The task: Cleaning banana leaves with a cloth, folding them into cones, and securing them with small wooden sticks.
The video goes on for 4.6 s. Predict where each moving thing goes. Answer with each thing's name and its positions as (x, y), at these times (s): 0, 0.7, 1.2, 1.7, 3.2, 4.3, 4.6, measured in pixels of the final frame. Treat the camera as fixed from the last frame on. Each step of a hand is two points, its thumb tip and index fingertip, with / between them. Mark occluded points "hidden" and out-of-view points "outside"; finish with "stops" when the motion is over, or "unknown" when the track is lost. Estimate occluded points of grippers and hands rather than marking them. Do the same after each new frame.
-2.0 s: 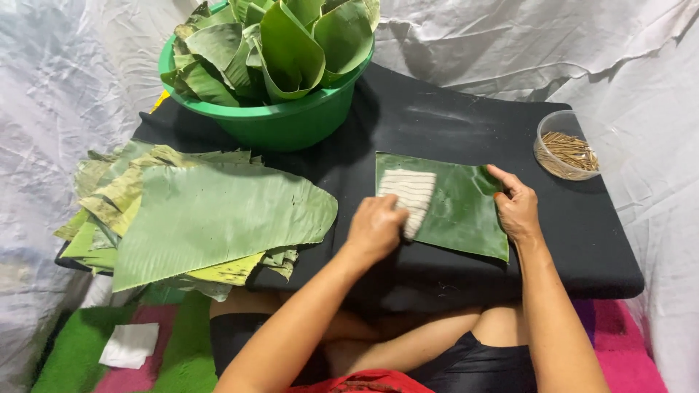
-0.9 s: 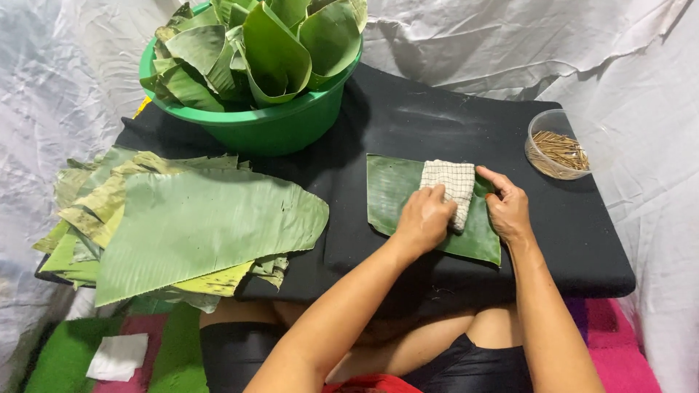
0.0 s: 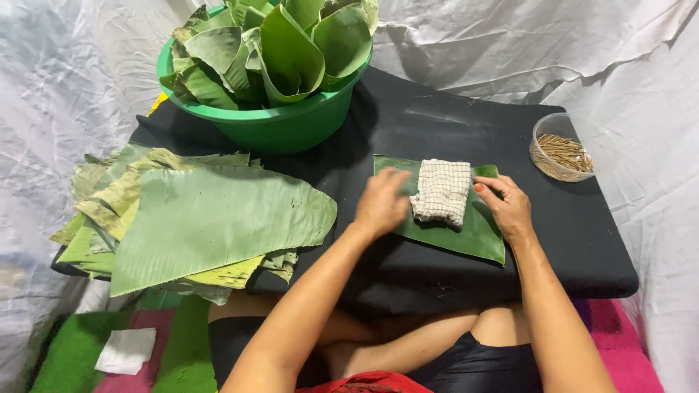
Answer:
white checked cloth: (441, 193) (451, 186) (512, 205) stops
dark green banana leaf piece: (440, 211) (446, 206) (414, 188) (424, 186) (419, 234) (414, 229) (411, 228)
left hand: (404, 203)/(410, 175) (391, 196)/(387, 199) (370, 181)/(379, 171) (349, 194)/(367, 187) (412, 201)/(403, 192) (373, 202)/(387, 188) (377, 198)/(392, 188)
right hand: (474, 188)/(474, 179) (438, 208)/(440, 185) (479, 195)/(499, 175) (478, 197)/(477, 183) (480, 247)/(462, 223) (486, 186)/(488, 190) (433, 199)/(431, 209)

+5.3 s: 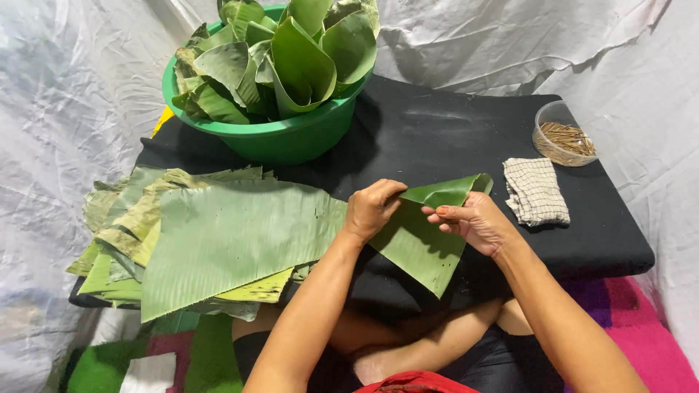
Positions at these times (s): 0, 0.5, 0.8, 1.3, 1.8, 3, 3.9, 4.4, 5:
dark green banana leaf piece: (426, 227) (429, 230) (431, 230) (430, 213) (431, 213) (450, 226) (443, 203) (433, 180) (440, 177)
left hand: (398, 202)/(406, 189) (390, 204)/(408, 184) (389, 198)/(402, 188) (396, 190)/(398, 171) (389, 186)/(395, 167) (407, 207)/(413, 194) (408, 213)/(417, 192) (398, 202)/(409, 167) (412, 207)/(405, 163)
right hand: (439, 209)/(435, 201) (437, 205)/(433, 197) (446, 212)/(447, 220) (477, 193)/(507, 176) (451, 204)/(456, 181) (458, 213)/(449, 187) (468, 187)/(465, 169) (491, 173)/(482, 157) (463, 189)/(471, 171)

